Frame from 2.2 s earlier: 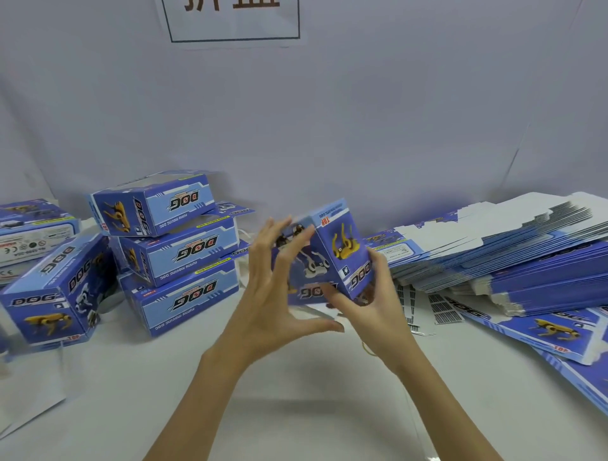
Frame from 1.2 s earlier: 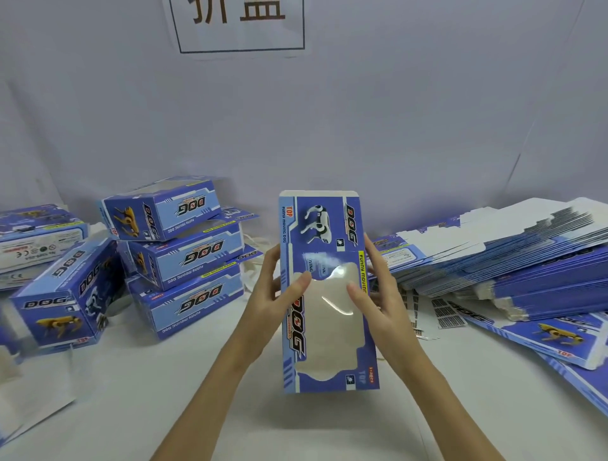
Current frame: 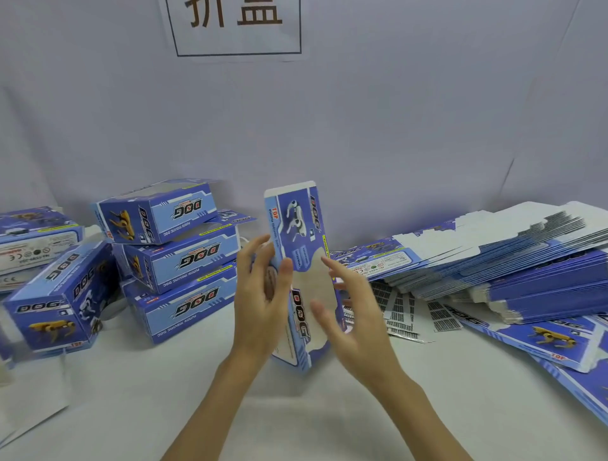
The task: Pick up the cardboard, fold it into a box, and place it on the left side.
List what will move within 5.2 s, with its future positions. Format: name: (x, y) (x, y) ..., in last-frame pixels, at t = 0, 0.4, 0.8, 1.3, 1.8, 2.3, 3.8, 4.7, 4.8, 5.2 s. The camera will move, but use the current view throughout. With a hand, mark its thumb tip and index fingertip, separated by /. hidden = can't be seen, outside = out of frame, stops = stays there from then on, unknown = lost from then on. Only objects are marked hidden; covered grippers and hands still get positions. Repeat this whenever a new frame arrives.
blue DOG toy box: (304, 295) (318, 302) (307, 315) (320, 332) (321, 332) (318, 330) (301, 262) (71, 212) stops
left hand: (285, 258)/(288, 241) (299, 266)/(261, 227) (293, 272)/(278, 252) (319, 281)/(275, 231) (295, 264)/(298, 257) (296, 262)/(299, 250) (257, 254)/(279, 252) (237, 263)/(274, 280) (234, 266)/(270, 282) (238, 266)/(274, 287)
right hand: (312, 300)/(330, 256) (317, 307)/(345, 257) (330, 285)/(348, 247) (347, 271)/(360, 243) (351, 276)/(346, 263) (355, 270)/(344, 260) (316, 293)/(321, 269) (193, 216)/(220, 180) (253, 254)/(252, 212) (353, 294)/(343, 286)

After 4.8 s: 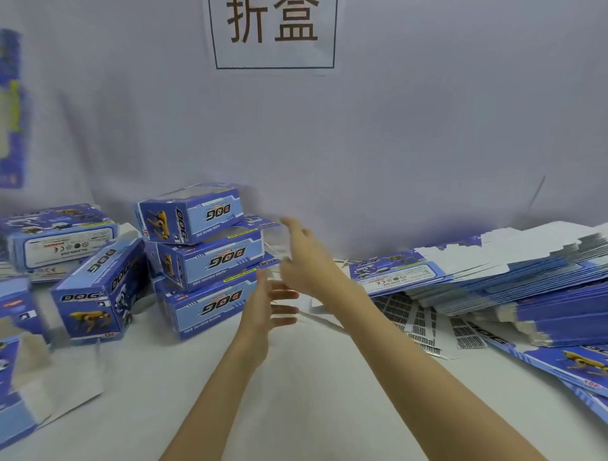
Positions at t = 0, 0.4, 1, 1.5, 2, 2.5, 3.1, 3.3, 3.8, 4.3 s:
blue DOG toy box folded from a flat blank: (394, 272) (393, 278) (373, 289) (351, 282) (342, 276) (343, 244) (323, 278) (311, 208) (329, 304) (351, 281)
flat blue cardboard box blank: hidden hidden hidden hidden (413, 274) (413, 274) (355, 301) (344, 293) (369, 271) (369, 271)
left hand: (261, 269)/(293, 287) (264, 270)/(298, 292) (268, 274)/(289, 292) (290, 265)/(288, 263) (282, 265)/(293, 273) (284, 265)/(277, 260) (278, 284)/(285, 281) (259, 251)/(260, 247) (252, 260)/(244, 256) (343, 296)/(284, 262)
right hand: (280, 259)/(281, 218) (374, 304)/(364, 296) (364, 308)/(357, 310) (350, 252)/(344, 243) (348, 300)/(335, 285) (393, 226)/(387, 224) (423, 336)/(401, 298) (404, 328)/(387, 310) (358, 329)/(344, 331) (364, 294)/(358, 280)

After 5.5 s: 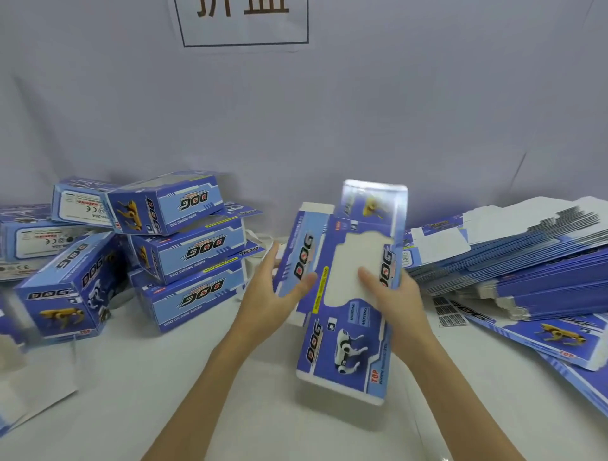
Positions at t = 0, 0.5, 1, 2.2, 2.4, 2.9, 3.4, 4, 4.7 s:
blue DOG toy box folded from a flat blank: (347, 283) (350, 281) (338, 256) (345, 277) (348, 276) (338, 283) (330, 260) (323, 247) (296, 279)
left hand: (311, 278)/(282, 238) (306, 302)/(315, 284) (307, 275)/(317, 281) (327, 312)/(332, 267) (326, 299)/(331, 258) (300, 296)/(309, 257) (297, 281)/(306, 250) (307, 264)/(293, 227) (295, 255)/(287, 254)
right hand: (361, 271)/(365, 264) (397, 256)/(358, 258) (326, 266)/(364, 244) (377, 248)/(343, 253) (373, 255)/(351, 255) (369, 260)/(364, 267) (342, 288)/(376, 251) (334, 286)/(369, 245) (303, 316)/(302, 268)

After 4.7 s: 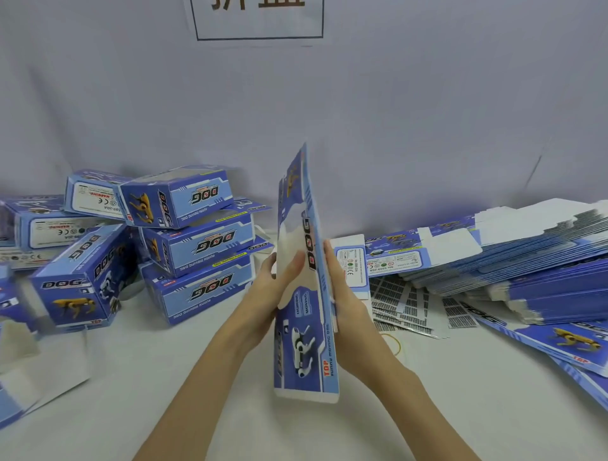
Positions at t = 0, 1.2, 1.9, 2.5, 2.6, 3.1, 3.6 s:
blue DOG toy box folded from a flat blank: (306, 276) (328, 314) (328, 315) (323, 317) (323, 319) (347, 321) (328, 327)
left hand: (307, 252)/(297, 251) (305, 246)/(287, 222) (300, 245)/(284, 221) (301, 248)/(301, 233) (300, 256)/(309, 248) (311, 257)/(302, 234) (305, 254)/(315, 243)
right hand: (313, 313)/(312, 265) (341, 266)/(344, 245) (351, 262)/(365, 232) (346, 257)/(357, 237) (349, 258)/(357, 239) (359, 265)/(373, 229) (347, 276)/(345, 253)

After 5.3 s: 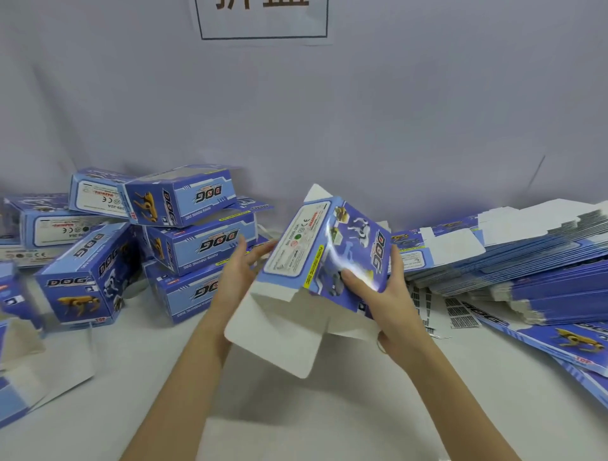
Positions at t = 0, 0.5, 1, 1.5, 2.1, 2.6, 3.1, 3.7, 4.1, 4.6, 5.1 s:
blue DOG toy box folded from a flat blank: (321, 266) (328, 295) (331, 320) (326, 320) (318, 325) (322, 337) (318, 337) (314, 318) (340, 263) (325, 276) (305, 277)
left hand: (246, 237)/(278, 243) (322, 267)/(303, 230) (306, 261)/(295, 264) (292, 244)/(310, 252) (297, 250)/(305, 258) (310, 262)/(310, 266) (303, 251)/(310, 263) (311, 250)/(311, 243) (361, 324)/(325, 232) (332, 323)/(314, 235) (359, 316)/(323, 226)
right hand: (341, 274)/(380, 235) (350, 257)/(368, 224) (342, 270)/(350, 258) (340, 272)/(348, 254) (336, 278)/(339, 254) (344, 259)/(324, 273) (350, 263)/(334, 274) (358, 259)/(349, 265) (395, 247)/(400, 238) (368, 262)/(375, 225) (357, 264)/(366, 224)

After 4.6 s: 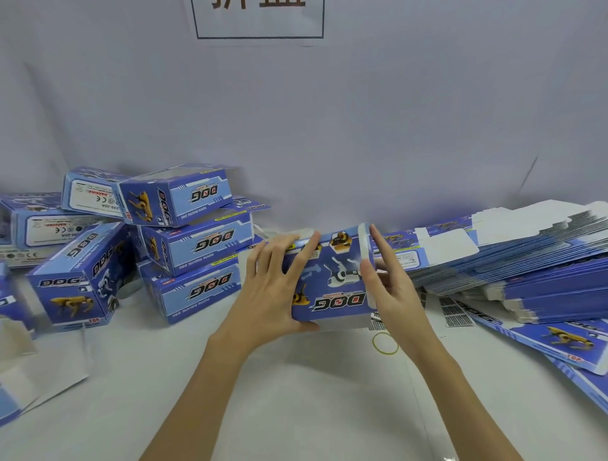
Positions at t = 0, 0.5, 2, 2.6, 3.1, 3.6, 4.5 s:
blue DOG toy box folded from a flat blank: (321, 276) (301, 277) (299, 281) (292, 282) (298, 284) (295, 278) (347, 249)
left hand: (328, 322)/(311, 234) (355, 315)/(320, 226) (352, 315)/(340, 241) (347, 304)/(332, 235) (348, 305)/(337, 240) (349, 306)/(336, 237) (324, 272)/(324, 259)
right hand: (364, 262)/(371, 225) (353, 264)/(362, 224) (354, 269)/(350, 238) (347, 272)/(341, 245) (328, 291)/(345, 251) (330, 282)/(345, 241) (346, 288)/(374, 237)

